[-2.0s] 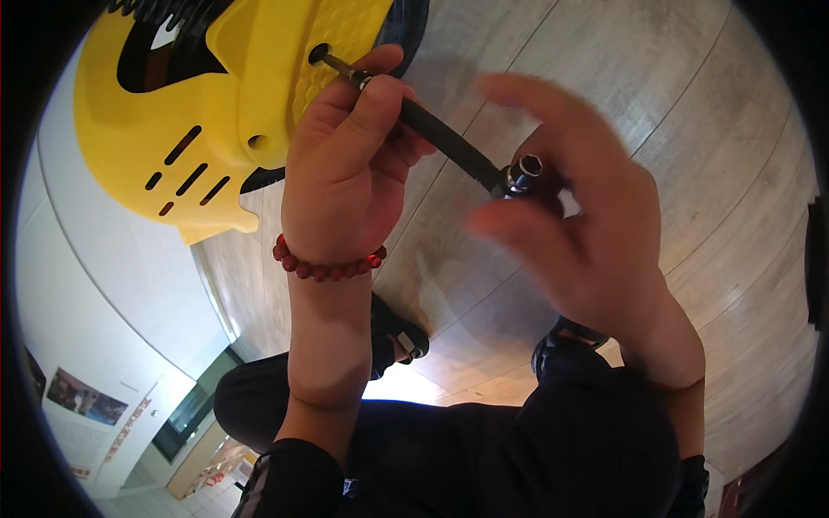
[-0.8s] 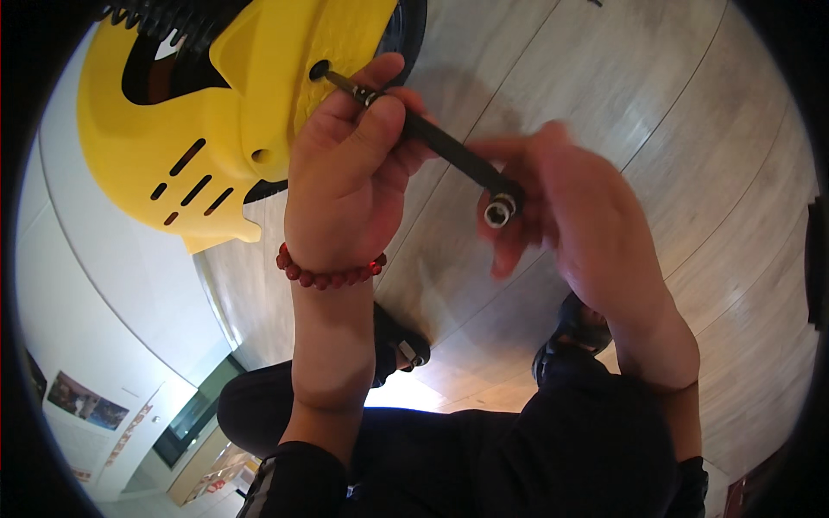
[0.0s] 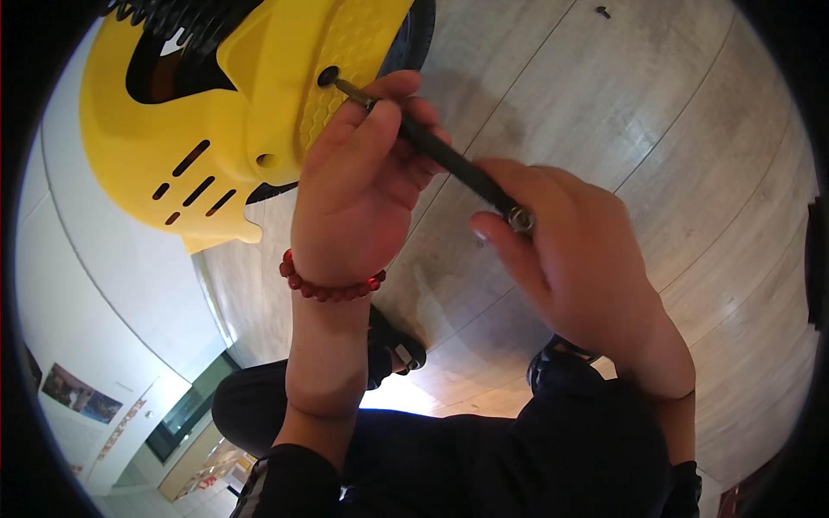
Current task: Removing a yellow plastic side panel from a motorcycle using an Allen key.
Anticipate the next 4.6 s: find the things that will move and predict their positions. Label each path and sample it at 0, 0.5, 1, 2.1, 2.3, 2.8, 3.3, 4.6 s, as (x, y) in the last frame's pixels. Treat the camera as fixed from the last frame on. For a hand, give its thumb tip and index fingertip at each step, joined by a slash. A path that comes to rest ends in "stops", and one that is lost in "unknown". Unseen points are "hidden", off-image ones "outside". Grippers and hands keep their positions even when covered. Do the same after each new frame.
black L-shaped socket wrench with bit: (438, 152) (451, 154) (438, 167) (437, 171) (432, 179) (441, 158) (444, 150) (371, 169)
left hand: (381, 116)/(404, 78) (378, 107)/(409, 78) (369, 112)/(406, 79) (360, 113)/(404, 78) (376, 110)/(403, 83) (353, 117)/(400, 78) (372, 125)/(408, 86) (394, 176)/(399, 155)
right hand: (480, 222)/(485, 167) (478, 222)/(485, 188) (478, 220)/(486, 203) (477, 226)/(494, 204) (458, 254)/(473, 179) (477, 223)/(487, 173) (473, 239)/(483, 148) (348, 113)/(358, 73)

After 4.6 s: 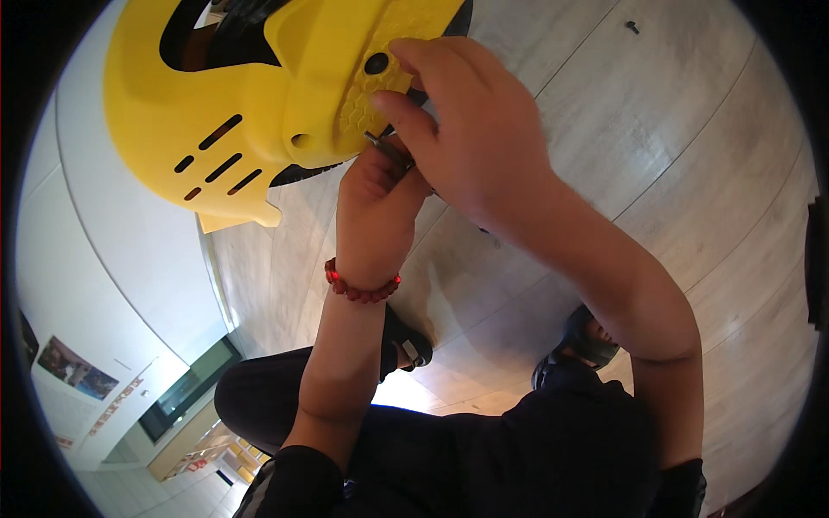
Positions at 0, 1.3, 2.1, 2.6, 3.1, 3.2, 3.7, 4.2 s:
black L-shaped socket wrench with bit: (404, 159) (446, 205) (451, 207) (454, 207) (448, 192) (450, 176) (476, 136) (469, 138)
left hand: (428, 168)/(433, 147) (433, 188)/(443, 170) (438, 187)/(446, 173) (440, 186)/(447, 173) (433, 172)/(444, 154) (428, 157)/(438, 132) (434, 111)/(460, 77) (426, 104)/(455, 73)
right hand: (390, 101)/(404, 62) (390, 79)/(401, 64) (386, 82)/(400, 69) (389, 73)/(397, 58) (425, 70)/(439, 63) (457, 97)/(457, 99) (497, 170)/(482, 178) (484, 170)/(482, 177)

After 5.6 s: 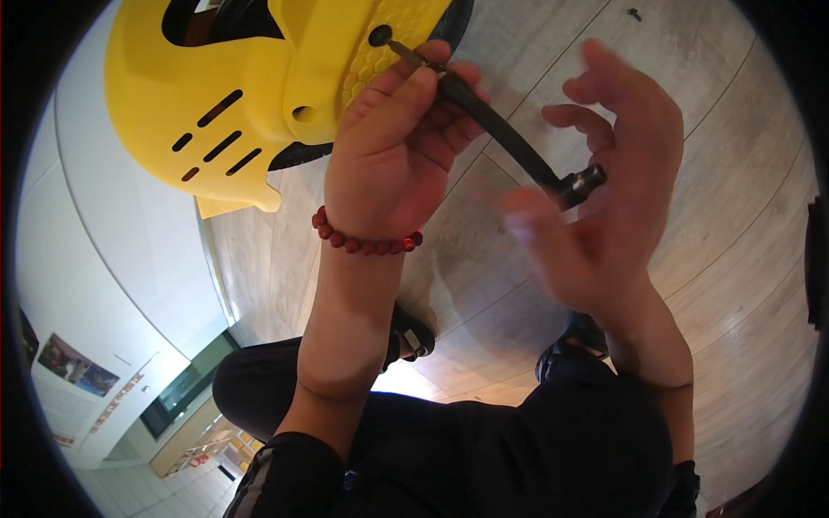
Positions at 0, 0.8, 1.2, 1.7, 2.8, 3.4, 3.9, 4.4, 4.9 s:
black L-shaped socket wrench with bit: (494, 124) (496, 109) (456, 208) (453, 193) hidden (477, 207) (477, 209) (433, 197) (382, 193)
black screw: (380, 36) (382, 36) (548, 164) hidden hidden (637, 23) (614, 9) (604, 7) (604, 7)
left hand: (406, 75)/(440, 48) (428, 79)/(467, 49) (449, 195)/(466, 191) (449, 177)/(465, 174) unknown
right hand: (503, 166)/(534, 57) (536, 148)/(527, 104) (566, 82)/(556, 76) (575, 289)/(579, 265) (624, 34)/(622, 25) (637, 25)/(632, 12) (609, 11)/outside (480, 246)/(485, 263) (403, 239)/(428, 255)

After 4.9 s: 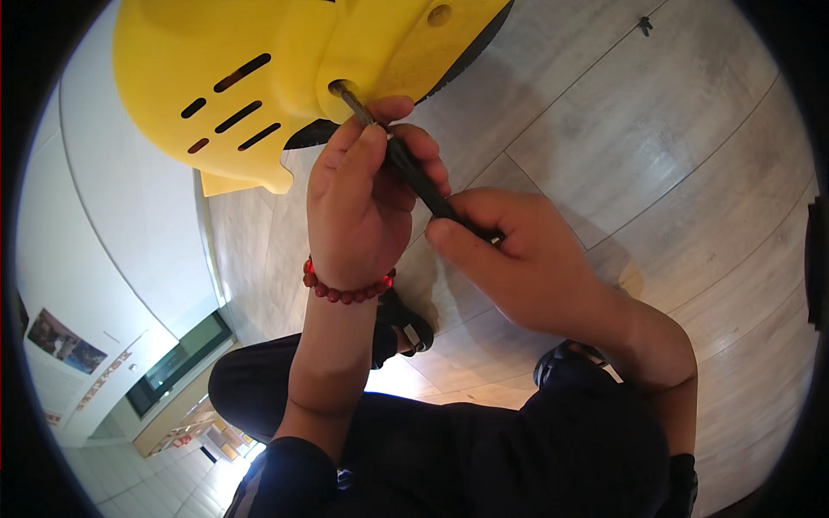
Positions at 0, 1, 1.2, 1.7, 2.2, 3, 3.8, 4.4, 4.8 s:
black L-shaped socket wrench with bit: (420, 183) (424, 165) (420, 158) (423, 157) (406, 191) (400, 175) (393, 188) (421, 188) (423, 183)
left hand: (357, 129)/(403, 102) (354, 111)/(403, 94) (350, 109)/(399, 95) (346, 102)/(397, 88) (327, 107)/(381, 89) (325, 120)/(376, 114) (326, 123)/(368, 107) (340, 126)/(382, 106) (348, 120)/(390, 97)
right hand: (439, 233)/(460, 252) (440, 224)/(459, 226) (457, 231)/(475, 216) (475, 222)/(429, 187) (422, 316)/(432, 244) (426, 290)/(402, 212) (465, 268)/(435, 197) (457, 281)/(409, 215) (444, 281)/(425, 214)

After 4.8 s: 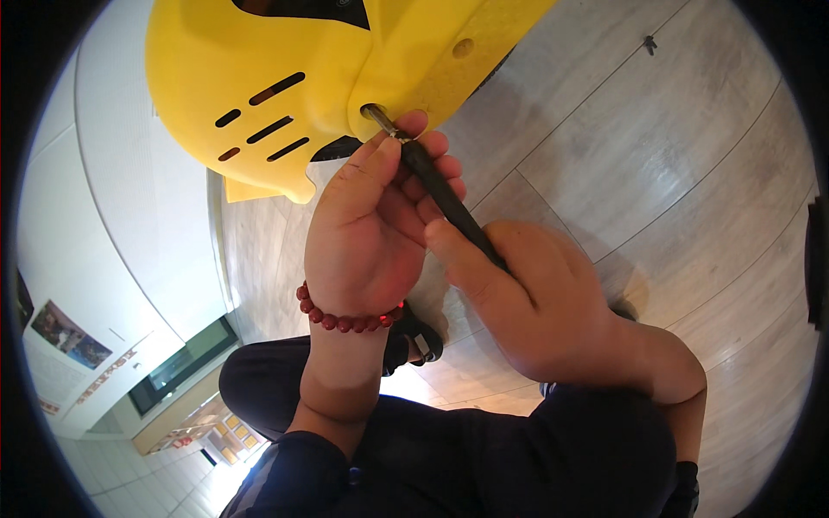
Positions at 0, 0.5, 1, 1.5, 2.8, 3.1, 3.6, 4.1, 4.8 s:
black L-shaped socket wrench with bit: (446, 199) (438, 208) (434, 206) (419, 200) (432, 226) (444, 209) (453, 209) (464, 198) (450, 213)
left hand: (379, 141)/(416, 122) (368, 149)/(404, 111) (362, 150)/(403, 120) (379, 154)/(410, 125) (377, 157)/(414, 125) (381, 138)/(429, 115) (390, 149)/(423, 123) (374, 144)/(420, 112) (378, 141)/(423, 112)
right hand: (462, 286)/(448, 226) (438, 302)/(481, 217) (432, 327)/(455, 217) (433, 282)/(435, 204) (460, 293)/(470, 206) (473, 290)/(471, 229) (452, 311)/(466, 241) (464, 322)/(496, 205) (460, 306)/(473, 230)

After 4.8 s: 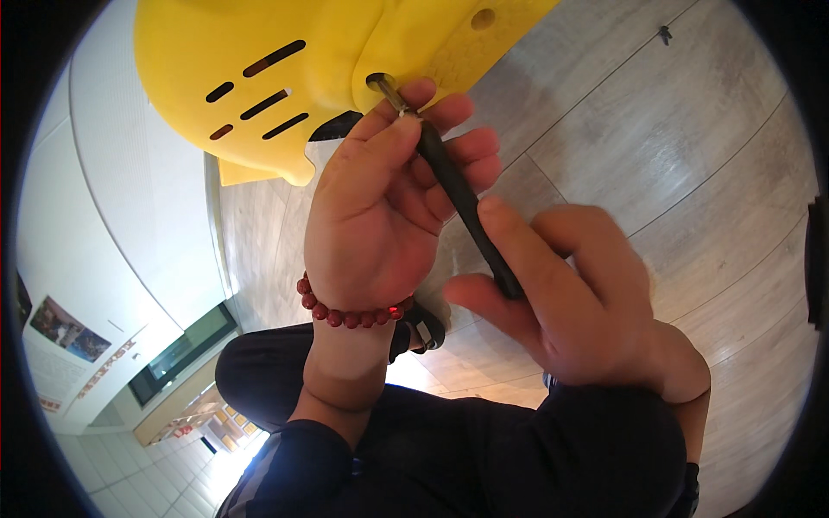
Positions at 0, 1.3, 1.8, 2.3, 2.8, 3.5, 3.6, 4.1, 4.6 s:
black L-shaped socket wrench with bit: (459, 193) (442, 201) (449, 192) (464, 194) (450, 185) (455, 188) (445, 184) (451, 188) (454, 190)
left hand: (381, 116)/(430, 87) (393, 124)/(426, 104) (380, 133)/(429, 101) (381, 127)/(421, 96) (391, 133)/(423, 107) (395, 124)/(419, 100) (385, 122)/(417, 95) (383, 123)/(412, 99) (377, 129)/(416, 101)
right hand: (467, 293)/(485, 211) (446, 295)/(462, 188) (475, 306)/(454, 240) (461, 308)/(512, 214) (443, 306)/(478, 215) (461, 287)/(493, 198) (463, 298)/(481, 213) (464, 315)/(483, 219) (449, 302)/(474, 206)

